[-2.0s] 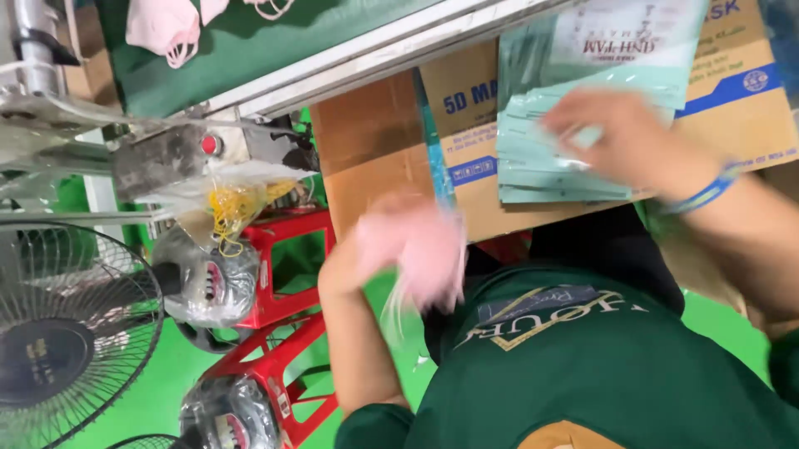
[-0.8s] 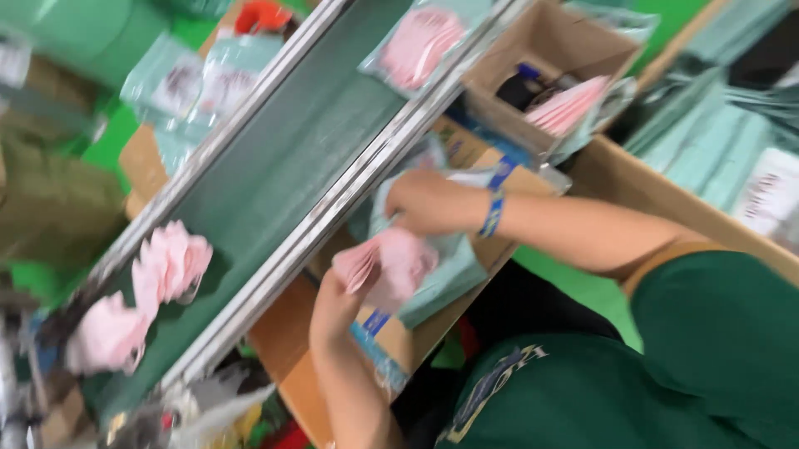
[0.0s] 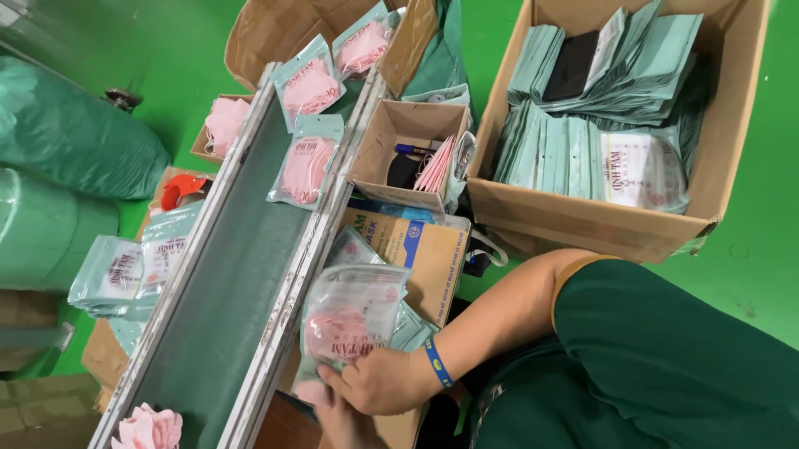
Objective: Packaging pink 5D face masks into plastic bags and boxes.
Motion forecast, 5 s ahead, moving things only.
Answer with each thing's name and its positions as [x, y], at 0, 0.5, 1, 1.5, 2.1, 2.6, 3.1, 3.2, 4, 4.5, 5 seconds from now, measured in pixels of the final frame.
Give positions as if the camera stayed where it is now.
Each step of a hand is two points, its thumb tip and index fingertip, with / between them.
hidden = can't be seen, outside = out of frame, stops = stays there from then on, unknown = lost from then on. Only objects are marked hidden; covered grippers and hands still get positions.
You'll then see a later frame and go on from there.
stack of pink masks: [335, 343] [451, 371] [466, 381] [453, 393] [439, 396] [436, 407] [399, 406] [373, 426] [332, 216] [314, 123] [314, 123]
stack of pink masks: [147, 429] [147, 429] [147, 429] [147, 429] [147, 429] [147, 429] [147, 429] [147, 429] [201, 333] [186, 328] [265, 405]
green and clear plastic bag: [352, 322] [437, 370] [459, 372] [442, 390] [430, 398] [429, 407] [381, 412] [350, 443] [330, 219] [322, 122] [322, 122]
right hand: [356, 389]/[324, 365] [421, 418]/[366, 387] [440, 392]/[416, 371] [411, 401]/[400, 390] [408, 393]/[399, 387] [412, 405]/[402, 400] [443, 392]/[415, 374] [419, 384]/[397, 375] [376, 268]/[361, 257] [310, 358]/[301, 347] [319, 422]/[302, 406]

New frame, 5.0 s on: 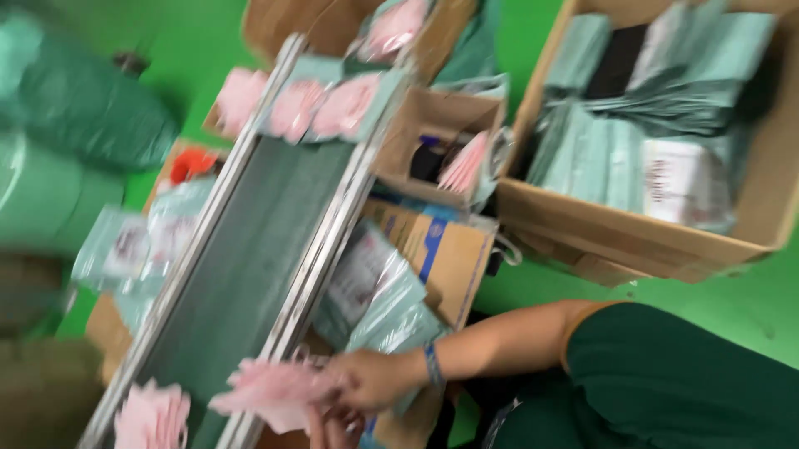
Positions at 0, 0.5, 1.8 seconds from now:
stack of pink masks: [281, 390] outside outside
right hand: [336, 412]/[318, 393] outside outside

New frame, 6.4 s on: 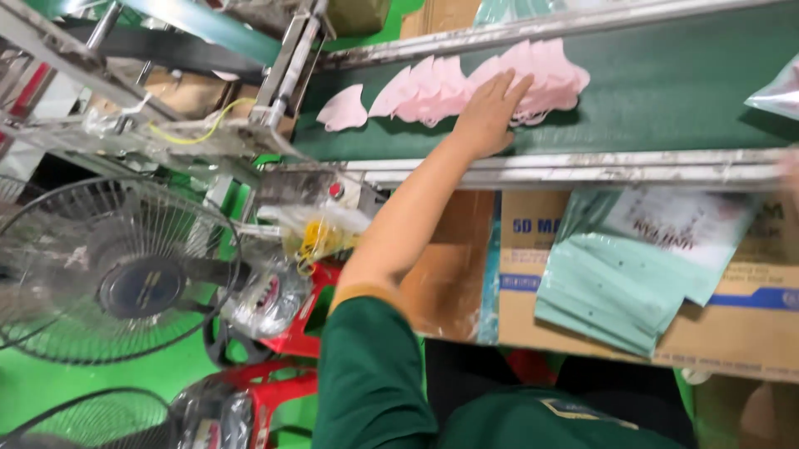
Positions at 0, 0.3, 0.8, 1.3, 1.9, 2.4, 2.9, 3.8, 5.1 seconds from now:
stack of pink masks: [531, 80] [543, 74] [580, 240] [466, 299] [484, 327] [501, 329] [604, 343] [618, 278] [621, 248]
green and clear plastic bag: [674, 237] [674, 237] [674, 237] [674, 237] [674, 237] [674, 237] [671, 229] [676, 246] [623, 244]
left hand: [513, 130]/[527, 83] [546, 99]/[544, 81] [538, 273]/[520, 215] [469, 323]/[449, 274] [487, 330]/[467, 285] [493, 376]/[485, 325] [577, 327]/[603, 267] [591, 276]/[603, 262] [578, 291]/[593, 276]
right hand: [762, 175]/[771, 143] [663, 219]/[672, 185] [590, 282]/[595, 253] [495, 333]/[481, 280] [497, 322]/[481, 291] [507, 376]/[495, 338] [645, 275]/[651, 268] [686, 242]/[670, 235] [579, 316]/[580, 275]

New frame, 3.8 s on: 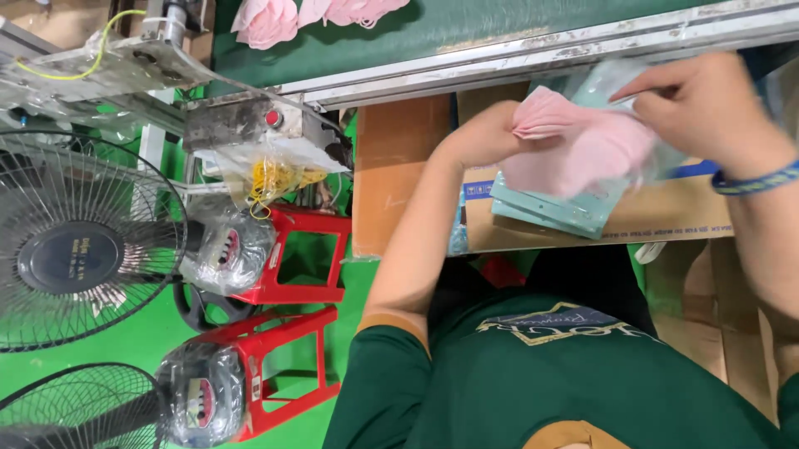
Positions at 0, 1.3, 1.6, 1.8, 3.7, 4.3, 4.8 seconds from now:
stack of pink masks: [577, 147] [579, 110] [584, 177] [588, 237] outside hidden hidden
stack of pink masks: [356, 10] [356, 10] [356, 10] hidden outside [519, 93] [434, 191]
green and clear plastic bag: [630, 112] [580, 113] [571, 251] [582, 215] outside hidden hidden
left hand: [551, 154]/[562, 138] [540, 173]/[553, 157] [566, 240]/[581, 214] [555, 224]/[549, 210] outside [523, 142]/[506, 104] [431, 229]/[404, 175]
right hand: [641, 99]/[625, 96] [541, 190]/[539, 143] [560, 259]/[551, 197] [595, 203]/[585, 185] [734, 49]/outside [543, 145]/[546, 127] [452, 229]/[431, 175]

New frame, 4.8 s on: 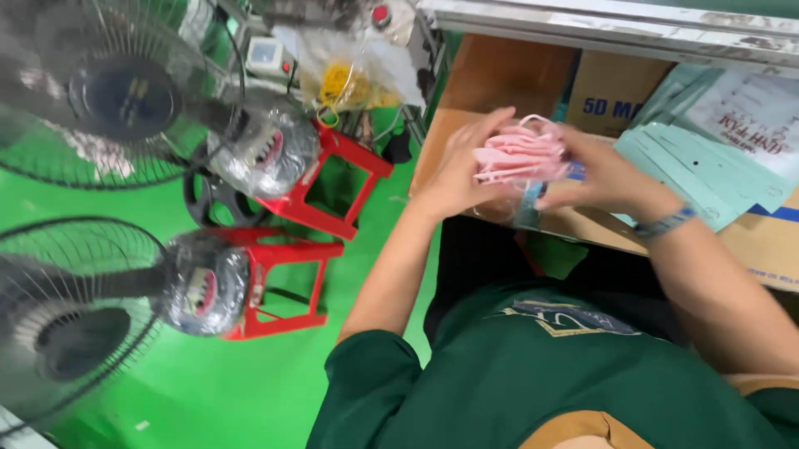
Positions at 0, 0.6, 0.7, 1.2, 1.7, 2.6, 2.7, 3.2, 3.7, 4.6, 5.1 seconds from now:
stack of pink masks: [521, 155] [513, 179] [514, 188] [580, 218] [704, 225] [708, 234] [732, 220] [735, 132] [796, 90] [793, 235] hidden
green and clear plastic bag: [743, 131] [743, 131] [743, 131] [743, 131] [767, 117] [770, 120] [782, 127] outside [773, 101] [725, 228] hidden
left hand: [516, 193]/[511, 124] [509, 204]/[498, 150] [507, 200]/[499, 160] [536, 254]/[540, 212] [648, 223]/[681, 173] [675, 231]/[690, 194] [689, 224]/[720, 178] [664, 132]/[683, 115] [674, 146]/[698, 127] [696, 201]/[703, 180] [656, 65]/[658, 11]
right hand: [540, 200]/[540, 134] [523, 202]/[524, 166] [521, 206]/[525, 168] [560, 258]/[541, 228] [718, 165]/[726, 161] [748, 129]/[740, 118] [794, 110]/[775, 116] [770, 121]/[790, 103] [699, 155]/[731, 104] [752, 203]/[753, 192] unknown

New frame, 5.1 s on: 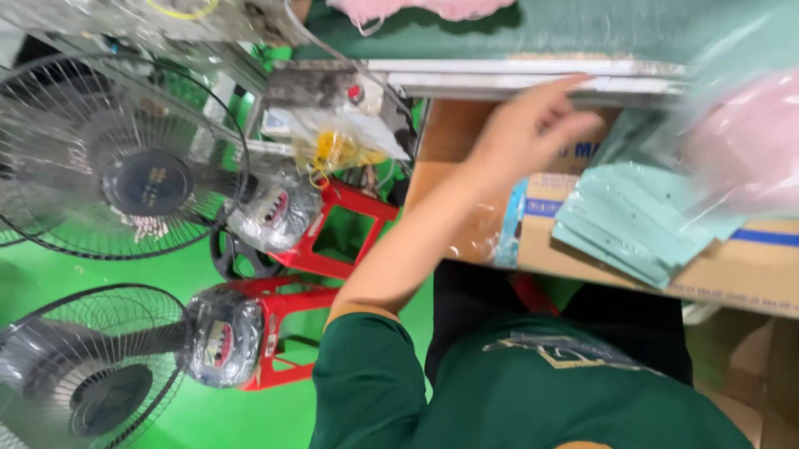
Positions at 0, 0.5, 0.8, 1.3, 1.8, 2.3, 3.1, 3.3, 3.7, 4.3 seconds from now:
stack of pink masks: [456, 7] outside outside [687, 130] [506, 198] [499, 207] [548, 169] [545, 223] [644, 242] [671, 243]
green and clear plastic bag: [733, 158] [733, 158] [733, 158] [733, 158] [733, 158] [733, 158] [733, 158] [733, 158] [743, 139] [740, 146]
left hand: [584, 127]/[579, 82] [539, 19]/outside outside [644, 148]/[631, 90] [512, 225]/[490, 144] [502, 221]/[482, 174] [513, 239]/[494, 151] [512, 251]/[518, 215] [604, 242]/[641, 176] [653, 240]/[670, 189]

